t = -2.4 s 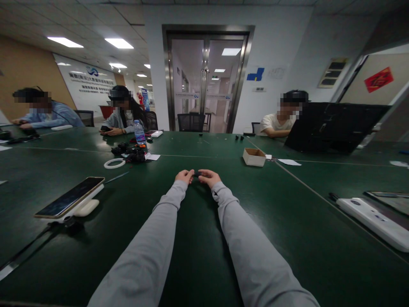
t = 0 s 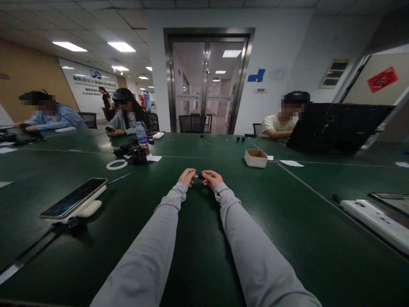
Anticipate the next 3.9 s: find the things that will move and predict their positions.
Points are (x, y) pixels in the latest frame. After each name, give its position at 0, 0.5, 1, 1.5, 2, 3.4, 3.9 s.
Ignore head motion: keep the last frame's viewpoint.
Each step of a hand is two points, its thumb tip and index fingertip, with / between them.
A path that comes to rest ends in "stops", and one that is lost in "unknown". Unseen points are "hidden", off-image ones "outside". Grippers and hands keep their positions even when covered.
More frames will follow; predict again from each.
right hand: (201, 174)/(202, 173) (202, 174)/(202, 173) (202, 175)/(201, 173) (201, 175)/(201, 174) (201, 176)/(202, 173) (201, 178)/(202, 173) (199, 183)/(201, 177)

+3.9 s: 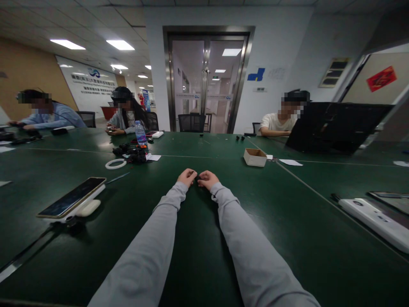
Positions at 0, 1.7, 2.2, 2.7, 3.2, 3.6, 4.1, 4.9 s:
small black camera lens module: (201, 177) (319, 225) stops
small black camera lens module: (73, 224) hidden (91, 215) (151, 189) (198, 173) stops
right hand: (199, 182)/(201, 176) (321, 223)/(312, 215) (321, 223)/(314, 219) unknown

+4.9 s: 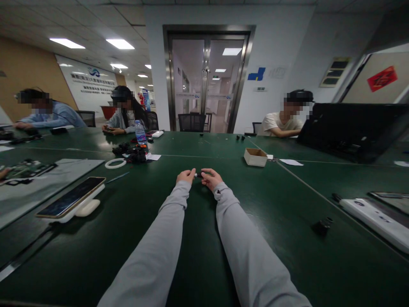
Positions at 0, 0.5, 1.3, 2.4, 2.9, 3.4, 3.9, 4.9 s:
left hand: (195, 169)/(194, 179) (198, 170)/(195, 176) (199, 171)/(197, 169) (198, 171)/(197, 168) (198, 173)/(197, 168) (198, 174)/(197, 169) (197, 173)/(197, 169) (198, 174)/(197, 173)

